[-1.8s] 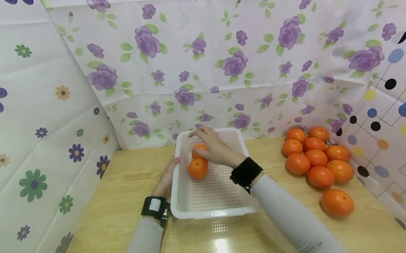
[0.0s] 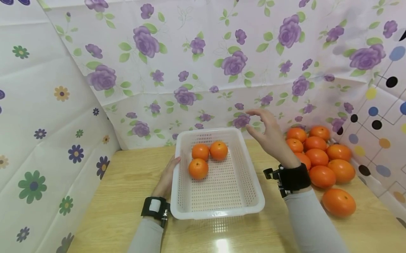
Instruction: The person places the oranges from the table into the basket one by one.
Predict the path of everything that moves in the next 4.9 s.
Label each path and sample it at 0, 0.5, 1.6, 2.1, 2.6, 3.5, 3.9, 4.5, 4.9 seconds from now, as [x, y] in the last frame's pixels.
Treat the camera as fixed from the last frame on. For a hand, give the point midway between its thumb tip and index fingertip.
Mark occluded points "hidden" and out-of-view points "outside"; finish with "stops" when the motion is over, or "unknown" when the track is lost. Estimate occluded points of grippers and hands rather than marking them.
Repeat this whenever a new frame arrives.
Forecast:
orange: [300, 162] [300, 162] [300, 162] [300, 162] [300, 162] [296, 162] [295, 163] [296, 160] [291, 154]
right hand: [243, 119] [257, 125] [291, 134] unknown

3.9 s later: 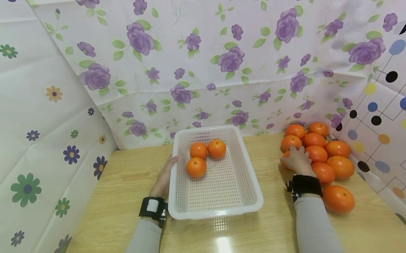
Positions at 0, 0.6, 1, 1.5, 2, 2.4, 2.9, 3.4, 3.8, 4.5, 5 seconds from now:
orange: [294, 161] [294, 158] [289, 153] [277, 149] [266, 148] [263, 146] [249, 142] [232, 146] [218, 151] [214, 160] [214, 164]
right hand: [281, 154] [284, 151] [277, 147] [265, 143] [255, 143] [252, 142] [238, 139] [221, 145] [211, 150] [203, 156] [204, 164]

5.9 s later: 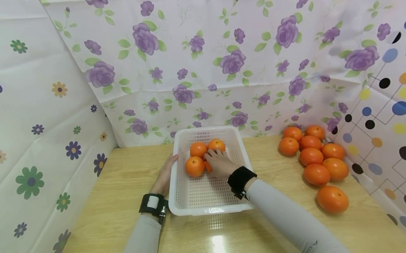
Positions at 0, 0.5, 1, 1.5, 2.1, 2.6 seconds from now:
right hand: [204, 166] [204, 165] [202, 154] [208, 144] [233, 130] [250, 130]

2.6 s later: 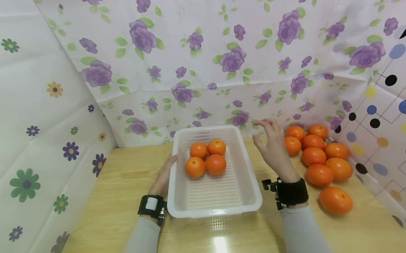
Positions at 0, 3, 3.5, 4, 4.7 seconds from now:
orange: [336, 201] hidden hidden [335, 176] [301, 150]

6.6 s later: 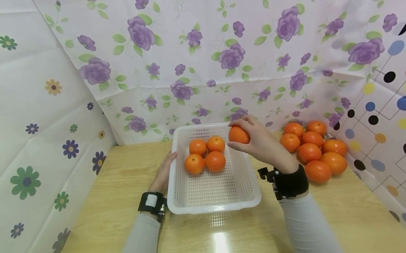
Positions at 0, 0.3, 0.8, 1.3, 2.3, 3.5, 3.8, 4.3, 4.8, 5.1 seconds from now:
orange: [239, 136] [229, 139] [212, 145] [203, 155] [195, 168] [193, 181] stops
right hand: [226, 136] [216, 140] [200, 148] [193, 156] [187, 170] [186, 184] [187, 186] [187, 183] [186, 182] [184, 177]

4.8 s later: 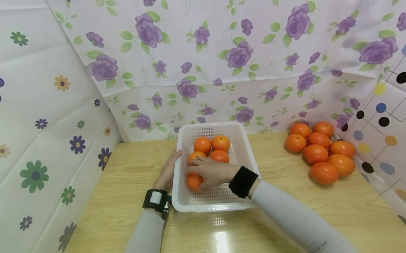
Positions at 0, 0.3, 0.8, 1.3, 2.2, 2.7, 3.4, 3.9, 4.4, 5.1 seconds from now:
right hand: [191, 181] [189, 176] [191, 163] [198, 152] [233, 136] [254, 131] [310, 132] [315, 147] [309, 147] [312, 153]

